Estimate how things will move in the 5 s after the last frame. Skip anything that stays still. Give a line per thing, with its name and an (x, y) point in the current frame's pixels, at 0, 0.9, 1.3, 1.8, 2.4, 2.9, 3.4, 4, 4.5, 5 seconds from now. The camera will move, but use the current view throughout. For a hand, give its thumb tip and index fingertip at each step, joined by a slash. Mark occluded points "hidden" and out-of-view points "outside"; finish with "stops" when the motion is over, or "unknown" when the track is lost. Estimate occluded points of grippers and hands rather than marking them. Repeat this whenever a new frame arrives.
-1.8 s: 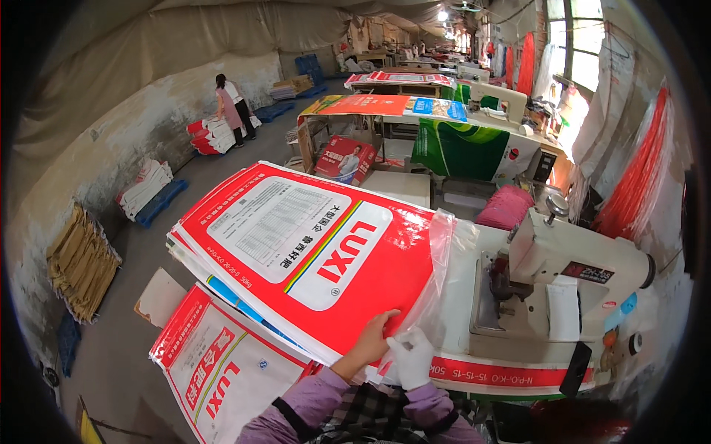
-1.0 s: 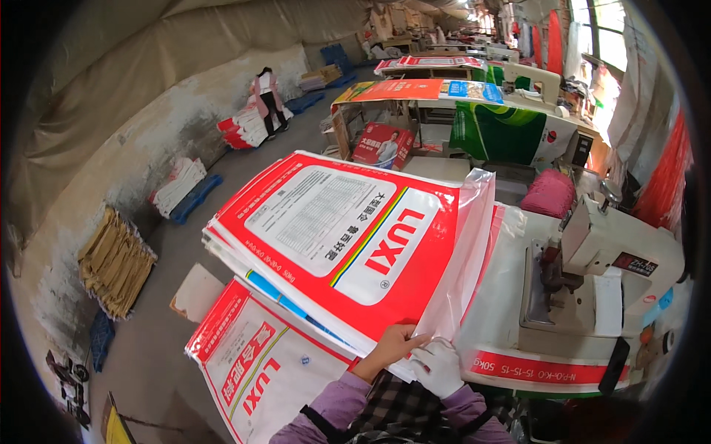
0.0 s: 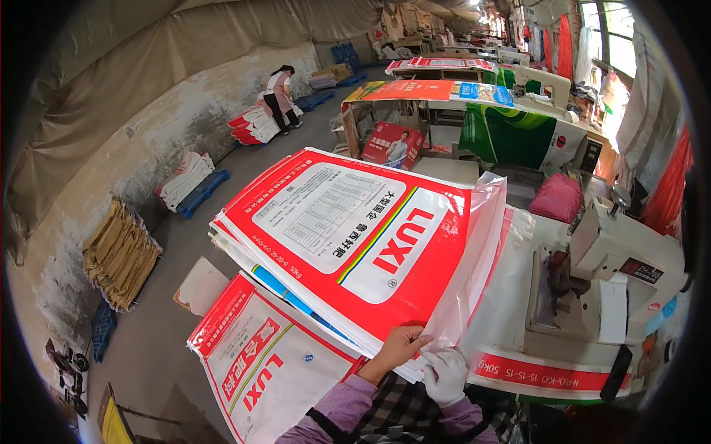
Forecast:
red and white LUXI woven bag with plastic liner: (367, 231) (369, 232) (395, 234) (367, 266) (363, 274) (354, 276) (334, 281) (356, 268) (454, 312) (464, 306)
left hand: (432, 338)/(425, 344) (430, 338)/(424, 344) (424, 352)/(419, 347) (281, 407)/(292, 399) (271, 386)/(269, 383) (283, 396)/(270, 396) (291, 409)/(291, 405) (352, 169)/(354, 169) (519, 262)/(526, 264) (524, 287)/(532, 285)
right hand: (427, 368)/(426, 354) (430, 369)/(430, 358) (418, 355)/(424, 350) (457, 310)/(461, 307) (501, 314)/(511, 295) (500, 300)/(498, 301) (506, 311)/(510, 310) (443, 385)/(441, 369) outside/(513, 436) (501, 433)/(501, 422)

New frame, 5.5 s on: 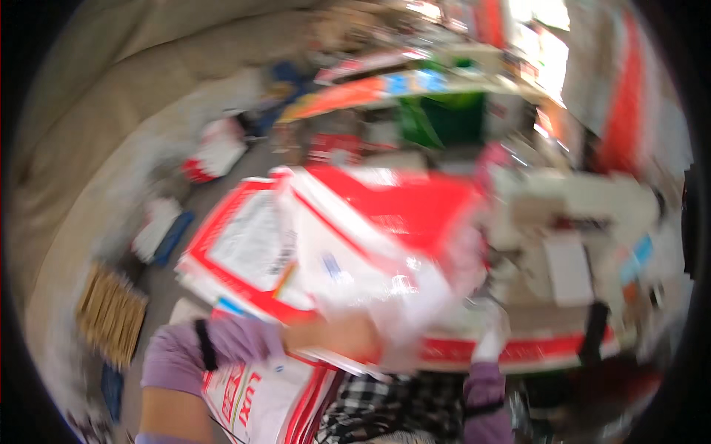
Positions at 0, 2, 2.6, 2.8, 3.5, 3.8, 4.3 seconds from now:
red and white LUXI woven bag with plastic liner: (361, 250) (347, 294) stops
left hand: (372, 335)/(376, 329) (441, 392)/(441, 388) (439, 391)/(441, 388) (439, 391)/(444, 388) stops
right hand: (480, 313)/(472, 301) (461, 363)/(456, 354) (462, 363)/(455, 353) (461, 362)/(456, 354) (467, 361)/(456, 352) (466, 360)/(455, 352) (463, 361)/(456, 358)

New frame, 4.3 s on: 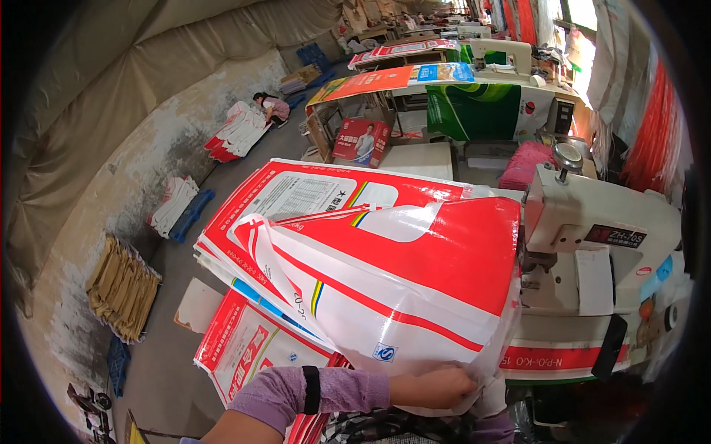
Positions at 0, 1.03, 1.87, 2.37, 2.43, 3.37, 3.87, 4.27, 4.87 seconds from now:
red and white LUXI woven bag with plastic liner: (373, 286) (417, 277) (452, 255) (410, 258) (407, 264) (405, 263) (408, 257) (434, 257) (446, 281)
left hand: (460, 395)/(466, 393) (464, 398)/(468, 394) (463, 319)/(465, 314) (437, 410)/(431, 387) (409, 435)/(403, 407) (456, 391)/(466, 384) (502, 348)/(536, 339) (425, 183)/(424, 199) (438, 224)/(442, 234)
right hand: (482, 365)/(475, 361) (446, 402)/(453, 376) (478, 333)/(480, 332) (468, 370)/(475, 350) (464, 380)/(472, 356) (475, 345)/(500, 322) (485, 300)/(485, 301) (503, 334)/(506, 320) (519, 419)/(533, 380)

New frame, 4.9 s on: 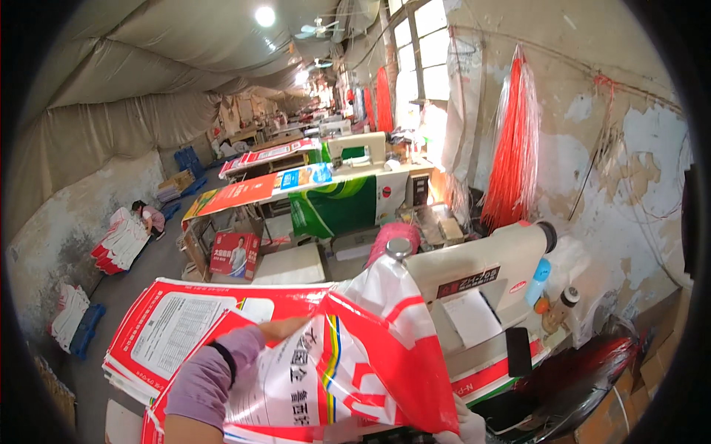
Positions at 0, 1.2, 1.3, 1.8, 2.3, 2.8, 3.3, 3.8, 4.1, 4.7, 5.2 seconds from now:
red and white LUXI woven bag with plastic liner: (328, 366) (252, 381) (251, 386) (275, 381) (270, 384) (273, 392) (250, 360) (217, 371) (177, 385) outside outside
left hand: (311, 323)/(318, 330) (450, 415)/(460, 393) (427, 383)/(430, 367) (384, 358)/(382, 340) (381, 373)/(378, 346) (400, 429)/(404, 410) (198, 422)/(208, 406) outside outside unknown
right hand: (434, 436)/(429, 408) outside outside outside outside outside outside/(362, 441) outside (313, 389)/(299, 360) outside outside/(274, 439)

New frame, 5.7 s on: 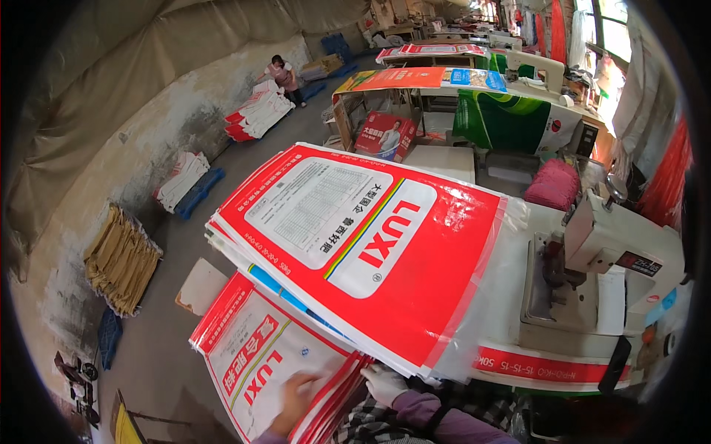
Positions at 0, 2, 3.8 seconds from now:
red and white LUXI woven bag with plastic liner: (358, 228) (347, 220) (365, 255)
left hand: (316, 394)/(315, 384) (411, 338)/(406, 330) (367, 141)/(377, 137)
right hand: (363, 385)/(360, 374) (419, 321)/(416, 319) (464, 375)/(469, 359)

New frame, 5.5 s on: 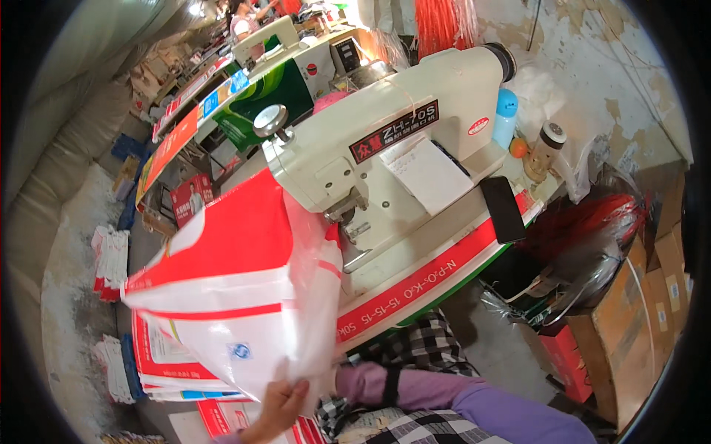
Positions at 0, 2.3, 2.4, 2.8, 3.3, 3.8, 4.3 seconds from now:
red and white LUXI woven bag with plastic liner: (233, 283) (238, 311) (241, 311) (247, 322) (247, 317) (219, 278) (177, 281)
left hand: (301, 389)/(304, 390) (356, 392)/(356, 382) (358, 390)/(358, 379) (387, 405)/(375, 400) (312, 289)/(300, 277) (296, 383)/(311, 353) (54, 253)/(53, 239)
right hand: (302, 336)/(302, 323) (351, 336)/(347, 320) (353, 328)/(347, 315) (381, 371)/(378, 343) (367, 337)/(363, 298) (337, 272)/(341, 242) (317, 358)/(330, 351)

